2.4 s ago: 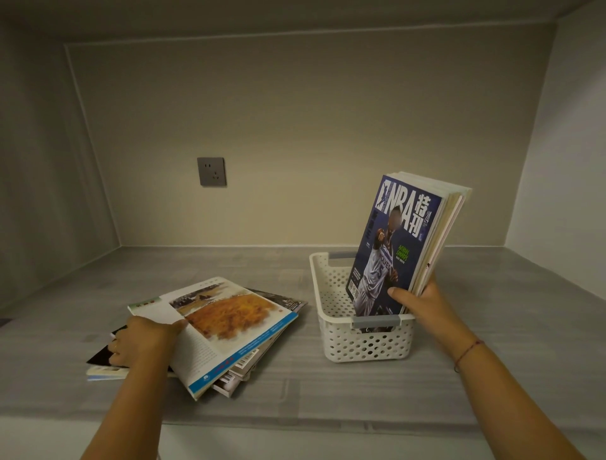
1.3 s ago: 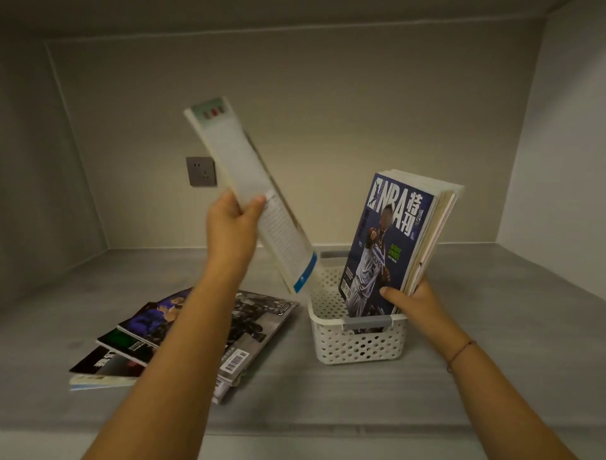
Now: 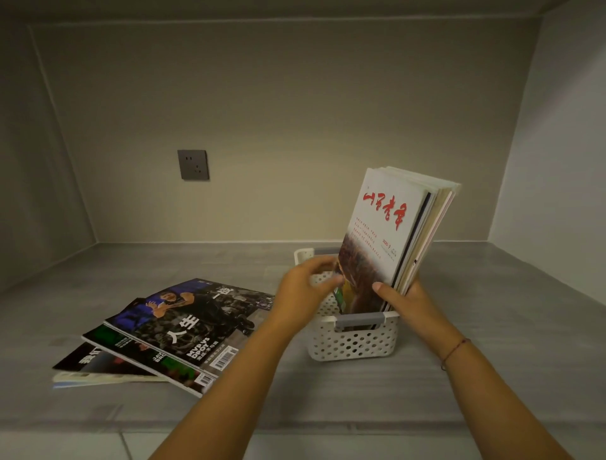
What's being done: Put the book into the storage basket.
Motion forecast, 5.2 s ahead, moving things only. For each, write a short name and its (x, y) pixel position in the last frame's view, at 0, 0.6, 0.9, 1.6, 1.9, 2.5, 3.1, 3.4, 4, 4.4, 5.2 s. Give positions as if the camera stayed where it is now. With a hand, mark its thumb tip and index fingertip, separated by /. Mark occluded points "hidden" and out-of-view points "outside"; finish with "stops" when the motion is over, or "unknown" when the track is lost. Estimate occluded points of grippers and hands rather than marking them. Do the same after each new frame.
white NBA magazine with dark back cover: (194, 321) (199, 324) (179, 328) (172, 325) (177, 319) (214, 260) (313, 195) (340, 232) (377, 237) (378, 245) (378, 245)
left hand: (342, 276)/(337, 255) (188, 318)/(112, 323) (164, 325)/(97, 330) (120, 320)/(110, 336) (121, 295)/(114, 305) (204, 243)/(205, 238) (309, 193)/(307, 179) (343, 243)/(341, 222) (386, 275)/(378, 253) (237, 309)/(197, 290) (246, 331)/(230, 318)
right hand: (371, 283)/(384, 250) (370, 282)/(383, 254) (371, 282)/(386, 252) (370, 283)/(383, 252) (370, 283)/(381, 251) (370, 283)/(380, 252) (371, 285)/(383, 253) (370, 282)/(384, 249) (363, 292)/(370, 249) (368, 299)/(382, 262) (367, 297)/(381, 262)

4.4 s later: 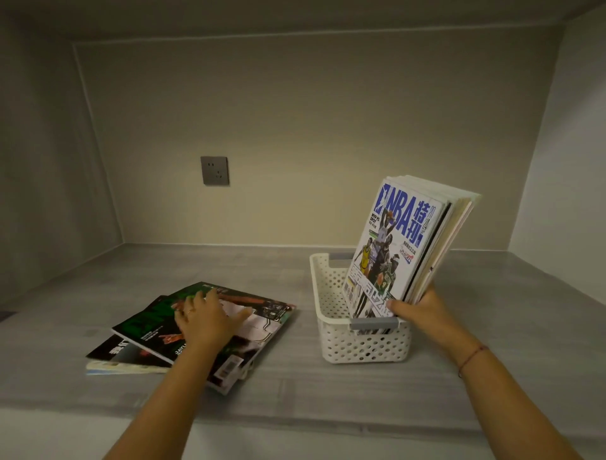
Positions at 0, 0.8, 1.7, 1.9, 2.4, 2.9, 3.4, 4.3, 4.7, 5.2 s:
green Celtics basketball magazine: (208, 330) (208, 330) (211, 331) (219, 330) (223, 246) (344, 213) (375, 244) (388, 251) stops
magazine with black MP3 ad and woman on green cover: (118, 351) (118, 351) (118, 351) (118, 351) (118, 351) (118, 351) (118, 351) (118, 351) (188, 333) (239, 324)
left hand: (253, 308)/(216, 290) (262, 329)/(246, 317) (176, 326)/(136, 324) (174, 319)/(161, 323) (209, 227)/(206, 228) (340, 211)/(328, 183) (370, 243)/(362, 224) (212, 327)/(167, 324) (162, 333)/(106, 331) (209, 316)/(206, 317)
right hand: (381, 303)/(396, 268) (380, 301)/(395, 268) (382, 301)/(394, 269) (382, 302)/(394, 270) (381, 302)/(393, 269) (382, 304)/(392, 270) (381, 304)/(391, 264) (382, 299)/(391, 270) (379, 298)/(391, 274) (382, 300)/(386, 274)

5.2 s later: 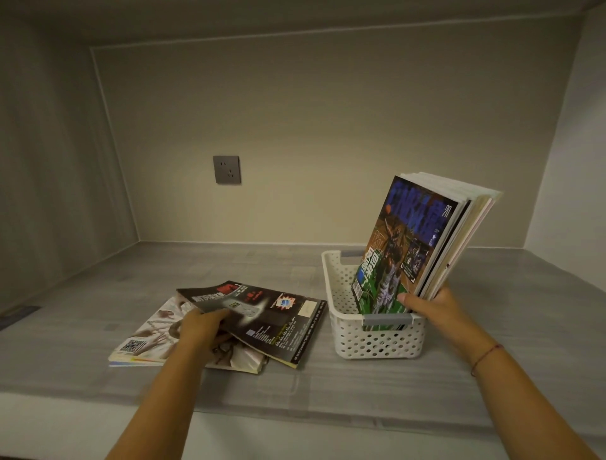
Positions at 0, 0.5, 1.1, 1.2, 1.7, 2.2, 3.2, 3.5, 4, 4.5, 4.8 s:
magazine with black MP3 ad and woman on green cover: (258, 318) (254, 227) (399, 245) (398, 246) (398, 246) (381, 248) (333, 254) stops
magazine with woman surrounded by hands: (180, 337) (180, 337) (180, 337) (180, 337) (180, 337) (180, 337) (180, 337) (180, 337) (161, 346) (161, 350) (155, 334)
white perforated storage basket: (374, 319) (374, 319) (374, 319) (374, 319) (374, 319) (360, 320) (321, 321) stops
bunch of magazines with navy NBA cover: (460, 242) (460, 242) (460, 241) (460, 242) (460, 242) (445, 242) (397, 241) stops
left hand: (225, 311)/(222, 313) (231, 239)/(236, 234) (404, 263)/(387, 248) (401, 271)/(398, 269) (393, 273)/(398, 273) (377, 275)/(382, 275) (257, 264)/(258, 254) (206, 321)/(154, 321) (178, 331)/(112, 338) (152, 330)/(138, 345) (141, 294)/(134, 298)
right hand: (396, 297)/(399, 271) (394, 296)/(399, 274) (393, 294)/(403, 258) (393, 294)/(399, 256) (389, 290)/(400, 259) (374, 291)/(389, 259) (334, 296)/(350, 267) stops

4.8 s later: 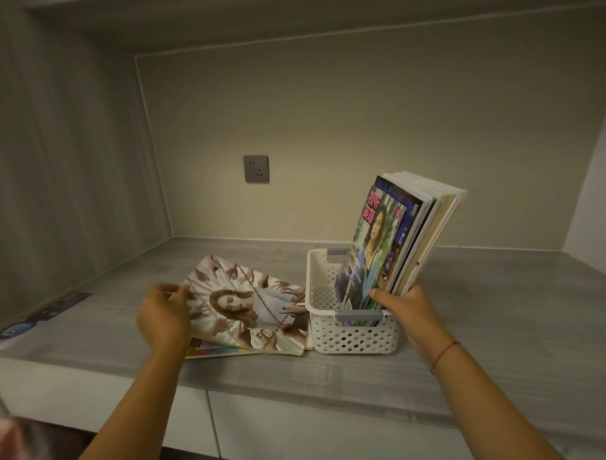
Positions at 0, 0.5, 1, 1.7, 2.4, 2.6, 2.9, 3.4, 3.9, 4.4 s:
magazine with woman surrounded by hands: (246, 306) (251, 314) (238, 319) (227, 330) (236, 217) (306, 221) (358, 247) (374, 249) (371, 248) (366, 254)
left hand: (184, 284)/(178, 288) (247, 311)/(238, 322) (212, 318)/(206, 324) (190, 331)/(166, 336) (237, 211)/(231, 201) (305, 215)/(304, 214) (356, 259)/(350, 253) (381, 282)/(368, 257) (358, 268)/(354, 256) (218, 331)/(178, 330)

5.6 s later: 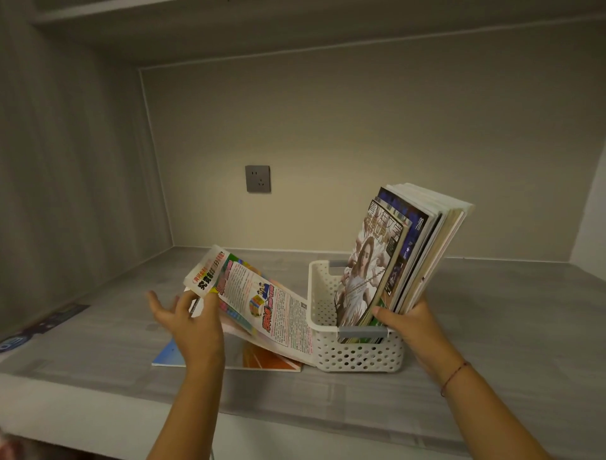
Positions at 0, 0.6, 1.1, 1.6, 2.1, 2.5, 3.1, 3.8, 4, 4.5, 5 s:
white magazine with red title and colorful text on back: (254, 304) (252, 332) (251, 333) (250, 324) (250, 314) (250, 304) (343, 233) (372, 260) (367, 265) stops
thin magazine with blue and orange sunburst cover: (235, 353) (235, 353) (235, 353) (235, 353) (235, 353) (235, 353) (235, 353) (235, 353) (235, 353) (235, 353) (251, 314)
left hand: (217, 287)/(209, 279) (208, 319)/(175, 319) (220, 341)/(174, 348) (213, 305)/(206, 306) (210, 306)/(197, 302) (242, 306)/(240, 301) (345, 246)/(341, 229) (370, 281)/(365, 272) (274, 290)/(266, 279) (206, 342)/(164, 350) (216, 289)/(213, 281)

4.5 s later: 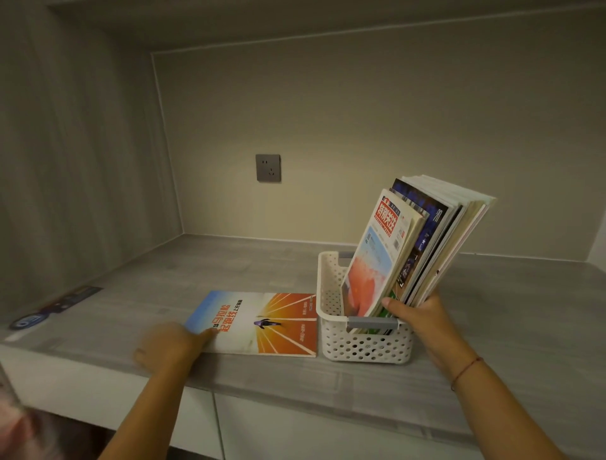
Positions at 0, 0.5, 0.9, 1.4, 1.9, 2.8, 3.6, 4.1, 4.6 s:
thin magazine with blue and orange sunburst cover: (248, 322) (263, 302) (275, 295) (258, 315) (257, 314) (261, 290) (377, 241) stops
left hand: (215, 327)/(174, 334) (226, 275)/(223, 268) (266, 269)/(257, 252) (213, 325)/(191, 327) (214, 329)/(188, 329) (252, 299)/(252, 289) (389, 276)/(383, 239) (376, 269)/(372, 253) (388, 277)/(379, 258)

